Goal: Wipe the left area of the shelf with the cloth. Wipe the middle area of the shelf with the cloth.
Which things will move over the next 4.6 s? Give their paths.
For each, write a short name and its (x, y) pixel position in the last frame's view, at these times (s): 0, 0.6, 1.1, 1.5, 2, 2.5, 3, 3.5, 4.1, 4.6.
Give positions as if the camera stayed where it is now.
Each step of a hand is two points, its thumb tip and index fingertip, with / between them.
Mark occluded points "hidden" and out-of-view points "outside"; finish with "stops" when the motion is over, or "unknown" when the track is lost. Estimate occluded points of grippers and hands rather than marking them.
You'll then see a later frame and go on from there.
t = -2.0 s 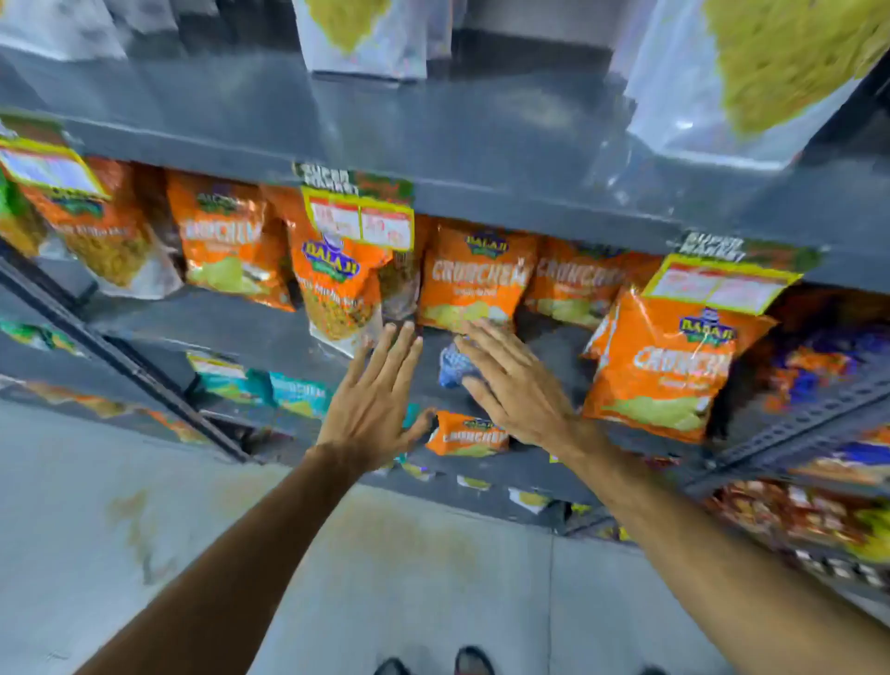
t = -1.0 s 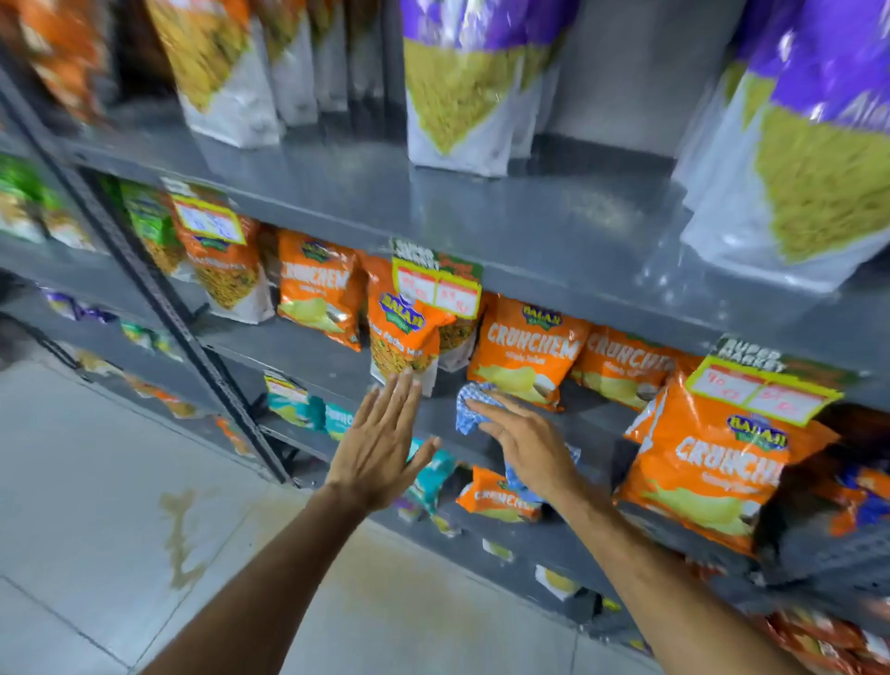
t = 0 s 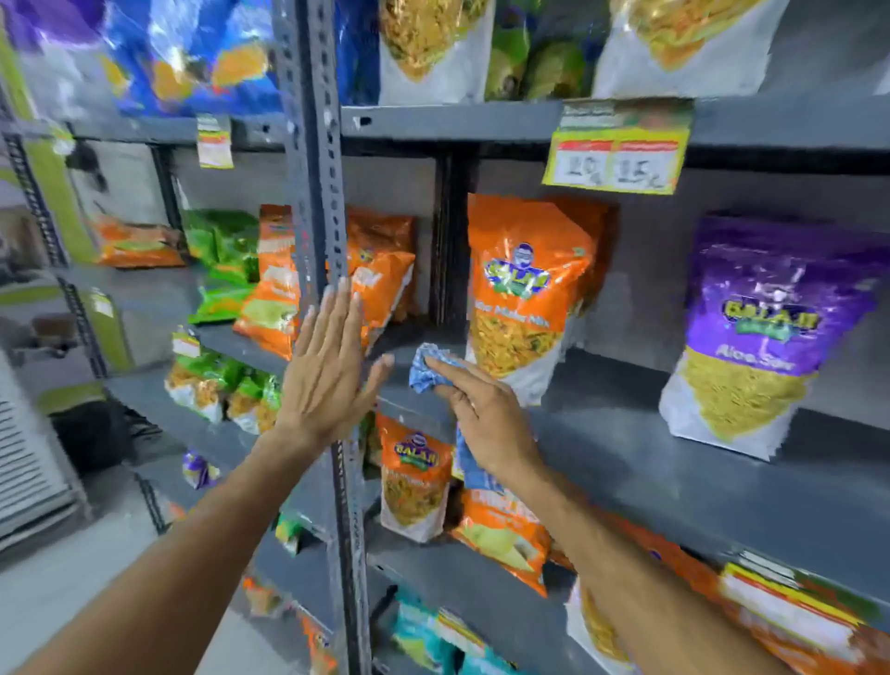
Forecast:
blue checkered cloth: (452, 404) (443, 328) (447, 355) (417, 341) (449, 341) (410, 382) (411, 385) (449, 346) (412, 389) (486, 446)
left hand: (385, 355)/(352, 296) (361, 296)/(333, 249) (360, 297)/(332, 250) (361, 294)/(332, 249) (362, 298)/(335, 252) (359, 295)/(332, 251) (360, 297)/(333, 251) (361, 299)/(333, 254) (359, 296)/(332, 252) (425, 383)/(429, 356)
right hand: (446, 389)/(430, 358) (450, 304)/(454, 298) (439, 337)/(442, 333) (420, 317)/(405, 312) (436, 321)/(444, 330) (395, 369)/(379, 357) (385, 365)/(382, 362) (438, 326)/(461, 334) (390, 374)/(379, 361) (463, 426)/(446, 404)

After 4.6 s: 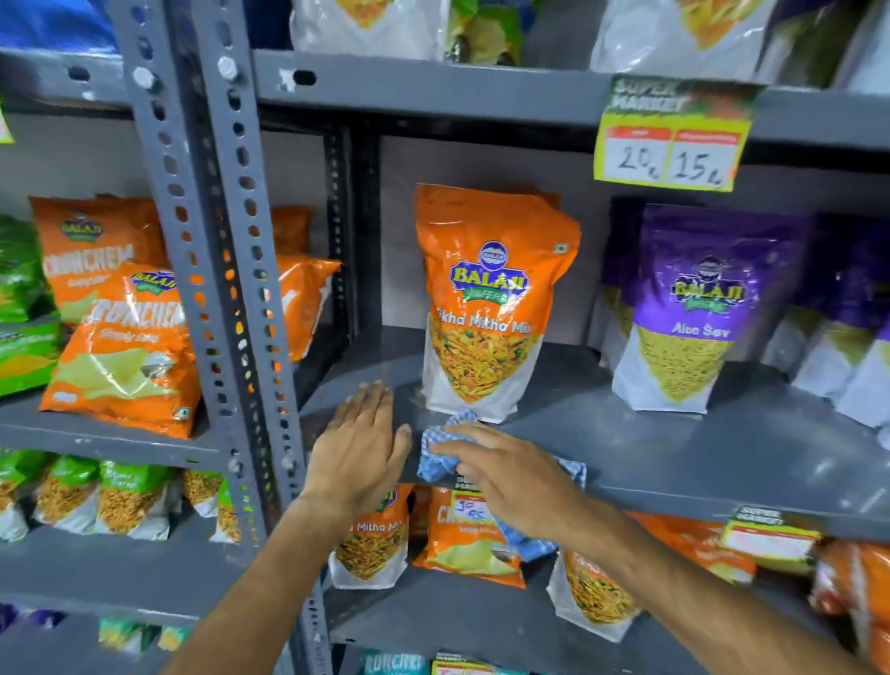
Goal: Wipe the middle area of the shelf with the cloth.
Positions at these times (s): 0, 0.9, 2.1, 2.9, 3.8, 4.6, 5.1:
blue checkered cloth: (498, 480) (559, 372) (551, 368) (588, 436) (615, 454) (589, 443) (668, 499)
left hand: (407, 425)/(384, 385) (412, 426)/(382, 393) (414, 427)/(382, 394) (419, 428)/(384, 394) (417, 430)/(382, 396) (420, 430)/(384, 395) (460, 458)/(437, 401)
right hand: (464, 464)/(433, 442) (532, 337)/(522, 339) (550, 350)/(537, 342) (570, 416)/(541, 400) (590, 418)/(565, 403) (565, 426)/(541, 402) (643, 478)/(604, 457)

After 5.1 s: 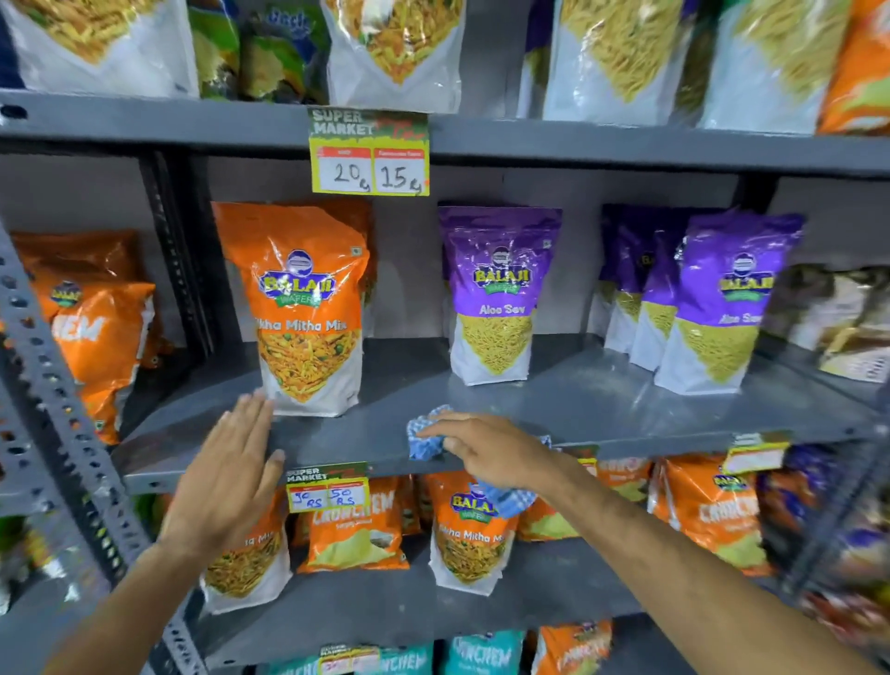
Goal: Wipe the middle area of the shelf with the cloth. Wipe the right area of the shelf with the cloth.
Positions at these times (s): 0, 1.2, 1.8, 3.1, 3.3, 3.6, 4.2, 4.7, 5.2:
blue checkered cloth: (473, 454) (568, 347) (570, 370) (552, 345) (552, 341) (561, 353) (581, 425) (651, 430) (600, 441)
left hand: (282, 451)/(264, 404) (516, 439)/(461, 381) (521, 437)/(468, 388) (517, 437)/(461, 389) (516, 436)/(462, 388) (519, 435)/(465, 389) (524, 438)/(465, 392) (522, 442)/(467, 391) (539, 460)/(493, 400)
right hand: (452, 440)/(421, 428) (557, 330)/(539, 323) (556, 361)/(543, 356) (536, 338)/(527, 337) (537, 330)/(526, 328) (547, 338)/(537, 343) (560, 406)/(531, 392) (629, 402)/(607, 389) (570, 419)/(545, 409)

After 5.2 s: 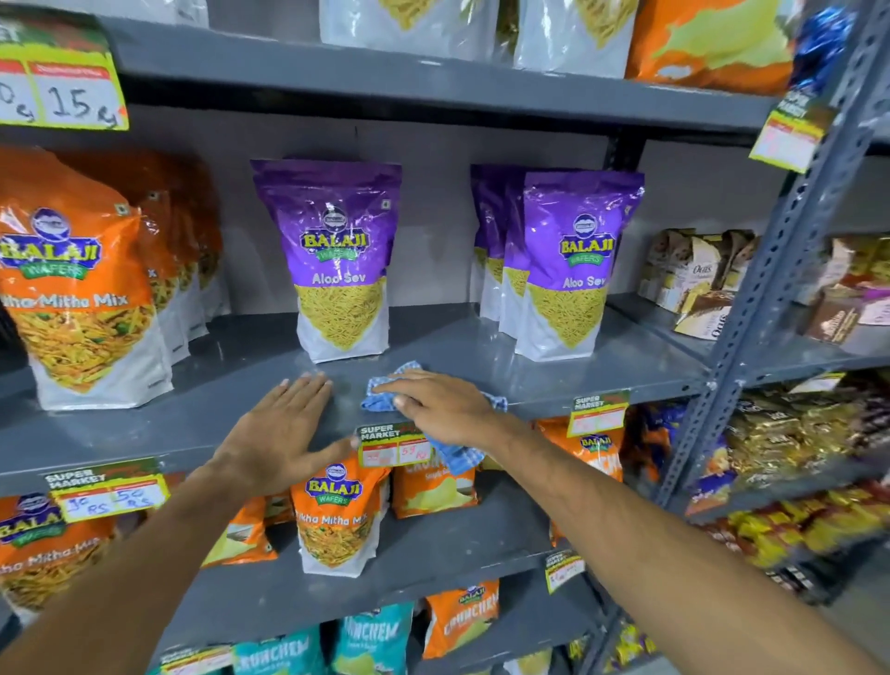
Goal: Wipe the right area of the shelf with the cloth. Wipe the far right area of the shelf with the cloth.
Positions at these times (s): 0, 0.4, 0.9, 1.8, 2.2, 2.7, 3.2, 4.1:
blue checkered cloth: (434, 415) (553, 407) (647, 347) (611, 328) (638, 352) (649, 354) (658, 336) (648, 386)
left hand: (355, 441)/(328, 378) (524, 417)/(474, 357) (579, 397)/(504, 345) stops
right hand: (401, 394)/(380, 385) (525, 385)/(503, 373) (648, 310)/(633, 301) (577, 308)/(566, 309) (626, 341)/(609, 336) (636, 339)/(617, 324) (642, 328)/(627, 325) (628, 363)/(610, 352)

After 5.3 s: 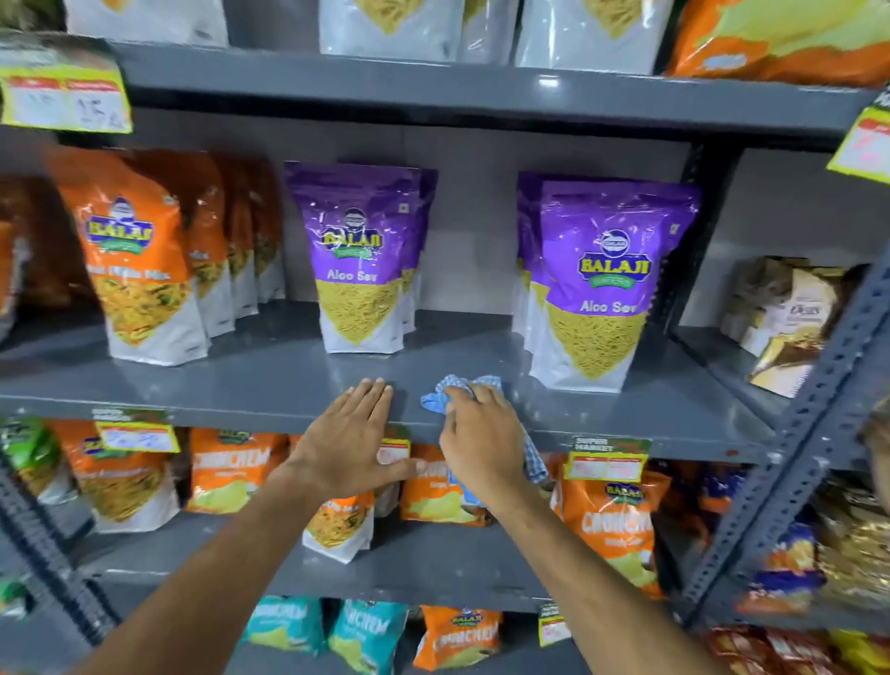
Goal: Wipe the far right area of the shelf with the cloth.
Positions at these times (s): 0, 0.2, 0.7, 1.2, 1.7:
blue checkered cloth: (480, 425) (447, 432) (442, 445) (468, 561) (465, 565)
left hand: (426, 459)/(388, 380) (412, 479)/(375, 399) (413, 481)/(373, 404) (410, 632)/(384, 567) (434, 599)/(401, 548)
right hand: (458, 414)/(452, 395) (423, 423)/(410, 401) (425, 436)/(406, 411) (465, 566)/(438, 541) (448, 570)/(439, 550)

